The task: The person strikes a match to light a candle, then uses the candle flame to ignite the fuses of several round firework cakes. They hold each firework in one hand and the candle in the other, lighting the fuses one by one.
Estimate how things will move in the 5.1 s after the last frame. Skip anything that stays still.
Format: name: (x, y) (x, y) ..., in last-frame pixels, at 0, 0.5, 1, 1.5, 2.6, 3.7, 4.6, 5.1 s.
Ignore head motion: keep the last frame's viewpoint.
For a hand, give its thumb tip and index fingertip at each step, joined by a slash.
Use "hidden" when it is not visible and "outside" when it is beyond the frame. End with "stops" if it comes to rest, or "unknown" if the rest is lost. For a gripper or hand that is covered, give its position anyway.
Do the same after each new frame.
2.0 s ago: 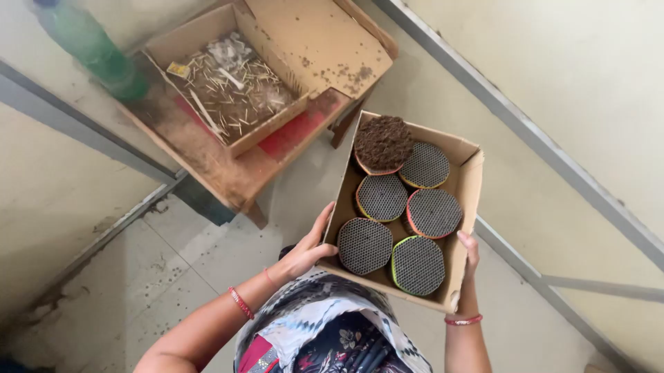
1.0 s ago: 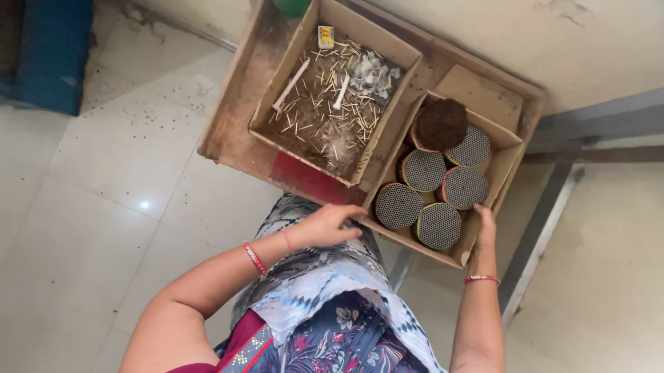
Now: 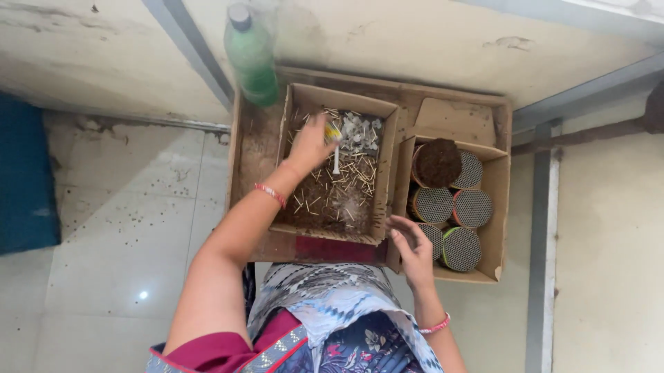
small yellow and blue matchbox: (331, 133) (380, 251) (382, 270) (377, 284) (376, 229) (318, 161) stops
white candle: (336, 159) (336, 159) (336, 159) (336, 159) (336, 159) (369, 173) (373, 169) (375, 171)
wooden matchstick: hidden hidden hidden hidden (369, 228) (358, 145) stops
left hand: (337, 143)/(327, 118) (363, 244)/(354, 208) (357, 246)/(363, 232) (366, 286)/(373, 261) (361, 230)/(364, 222) (354, 144)/(351, 140) stops
right hand: (393, 232)/(392, 217) (370, 217)/(363, 197) (367, 242)/(357, 225) (361, 265)/(356, 236) (386, 220)/(370, 212) (364, 180)/(369, 174) (369, 172)/(369, 167) (371, 175)/(370, 170)

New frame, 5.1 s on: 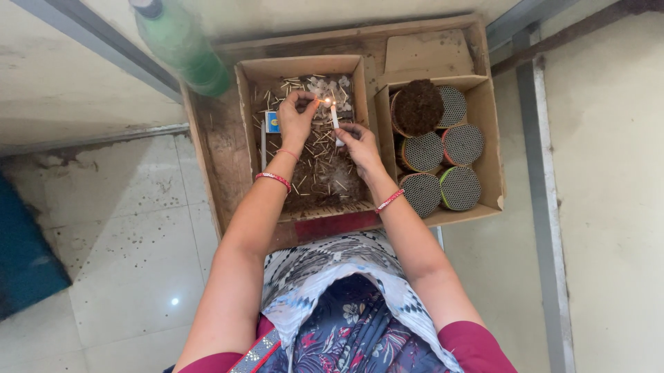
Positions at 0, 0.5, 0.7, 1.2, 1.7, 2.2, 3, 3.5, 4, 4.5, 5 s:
round firework bundle with red band: (417, 108) (417, 108) (417, 108) (417, 108) (417, 108) (417, 108) (407, 115) (401, 179) (367, 196) (353, 200) (347, 205)
white candle: (335, 122) (334, 124) (336, 124) (346, 132) (347, 139) (349, 151) (288, 164) (331, 169) (332, 186) (321, 190) (320, 191)
wooden matchstick: (322, 100) (324, 102) (325, 102) (145, 99) (263, 163) hidden hidden hidden hidden hidden hidden
left hand: (316, 102)/(312, 98) (319, 103)/(315, 100) (318, 105)/(315, 101) (130, 104)/(110, 111) (258, 169)/(254, 162) (320, 174)/(310, 162) (281, 179)/(280, 171) (317, 184)/(315, 171) (325, 196)/(325, 182) (321, 197)/(318, 183) (320, 198)/(319, 185)
right hand: (338, 130)/(337, 126) (337, 129)/(336, 126) (339, 129)/(338, 126) (350, 138)/(348, 132) (352, 148)/(348, 139) (346, 159)/(347, 150) (396, 134)/(418, 78) (427, 177)/(410, 164) (405, 185)/(385, 177) (402, 172)/(377, 172) (397, 169)/(370, 175)

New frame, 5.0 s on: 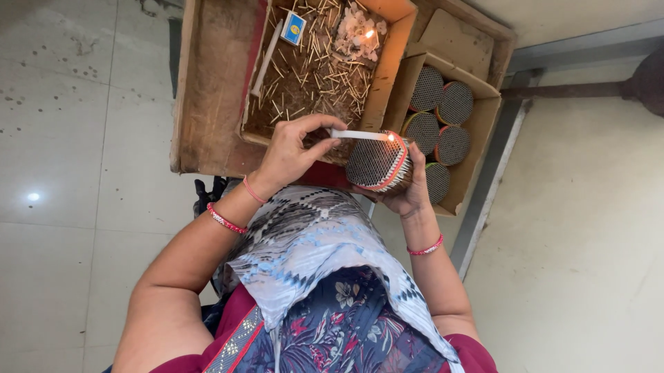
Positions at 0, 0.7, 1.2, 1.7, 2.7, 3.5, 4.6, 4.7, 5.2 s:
white candle: (359, 135) (348, 131) (359, 143) (347, 138) (351, 145) (342, 139) (352, 143) (348, 141) (354, 153)
left hand: (338, 143)/(342, 128) (328, 139)/(334, 124) (333, 148)/(341, 132) (325, 145)/(332, 130) (328, 149)/(335, 135) (321, 144)/(327, 130) (328, 147)/(336, 133) (326, 145)/(333, 133) (330, 157)/(339, 141)

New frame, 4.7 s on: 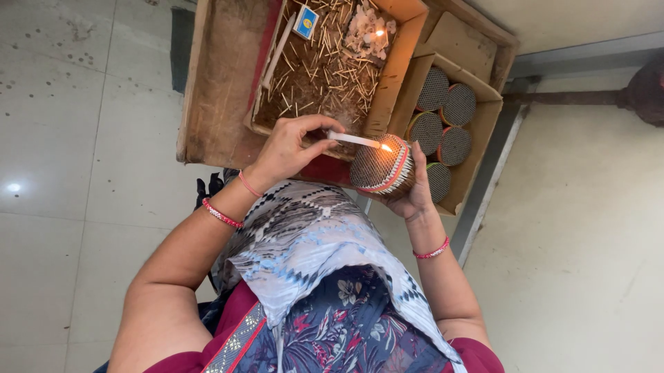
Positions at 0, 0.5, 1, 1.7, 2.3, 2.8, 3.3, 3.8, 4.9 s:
round firework bundle with red band: (385, 166) (387, 164) (385, 164) (388, 162) (389, 160) (389, 160) (387, 162) (381, 149) (441, 140)
white candle: (353, 139) (359, 151) (344, 137) (359, 151) (357, 152) (348, 143) (353, 108) (365, 89) (376, 128)
left hand: (330, 143)/(338, 130) (334, 154)/(344, 138) (324, 142)/(330, 128) (336, 155)/(344, 139) (336, 156)/(344, 142) (328, 146)/(335, 132) (335, 122)/(340, 111) (352, 112)/(356, 103) (356, 134)/(362, 121)
right hand: (421, 145)/(377, 146) (425, 142)/(380, 144) (424, 143)/(381, 144) (426, 140)/(382, 142) (427, 138)/(384, 140) (427, 139)/(385, 139) (424, 140)/(383, 138) (410, 156)/(380, 136) (453, 154)/(447, 128)

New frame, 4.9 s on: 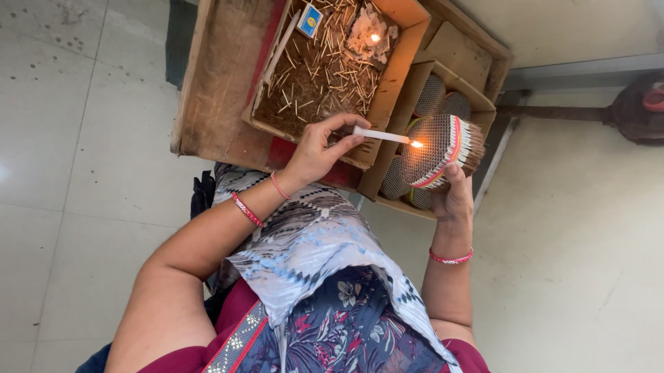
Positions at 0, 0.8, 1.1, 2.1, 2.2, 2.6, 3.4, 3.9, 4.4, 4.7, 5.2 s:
white candle: (381, 135) (393, 142) (395, 146) (380, 140) (380, 140) (397, 152) (383, 147) (388, 153) (377, 144) (384, 147) (386, 151)
left hand: (361, 139)/(366, 127) (369, 146)/(377, 132) (372, 150)/(379, 136) (362, 143)/(366, 130) (361, 144)/(367, 131) (374, 154)/(382, 141) (362, 150)/(369, 136) (367, 154)/(375, 142) (359, 148)/(363, 136) (363, 150)/(370, 137) (367, 153)/(374, 141)

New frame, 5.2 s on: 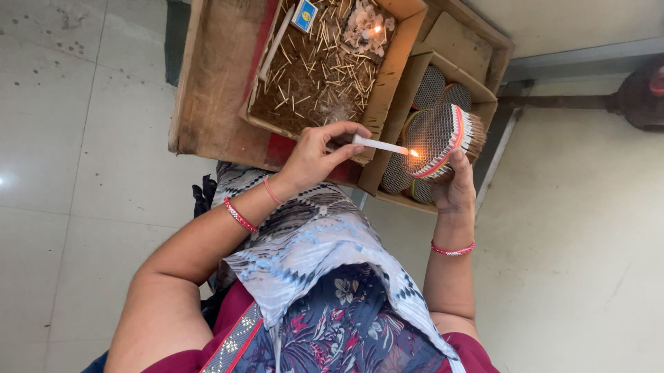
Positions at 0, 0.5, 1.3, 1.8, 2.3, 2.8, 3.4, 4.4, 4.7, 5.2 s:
round firework bundle with red band: (442, 141) (442, 139) (446, 137) (441, 142) (441, 142) (441, 141) (442, 141) (422, 152) (426, 149) (418, 157)
white candle: (380, 145) (386, 152) (377, 152) (373, 138) (376, 139) (378, 146) (378, 152) (377, 137) (376, 143) (375, 127)
left hand: (360, 148)/(366, 135) (363, 154)/(373, 141) (357, 154)/(364, 143) (354, 142)/(359, 129) (356, 142)/(361, 129) (358, 148)/(364, 136) (359, 153)/(366, 141) (358, 140)/(363, 127) (357, 146)/(362, 134) (357, 133)/(362, 118)
right hand: (458, 151)/(443, 131) (460, 147)/(444, 132) (466, 148)/(451, 129) (464, 153)/(445, 134) (463, 154)/(442, 132) (460, 152)/(442, 132) (463, 151)/(444, 132) (442, 162)/(425, 142) (447, 160)/(428, 143) (434, 167)/(420, 147)

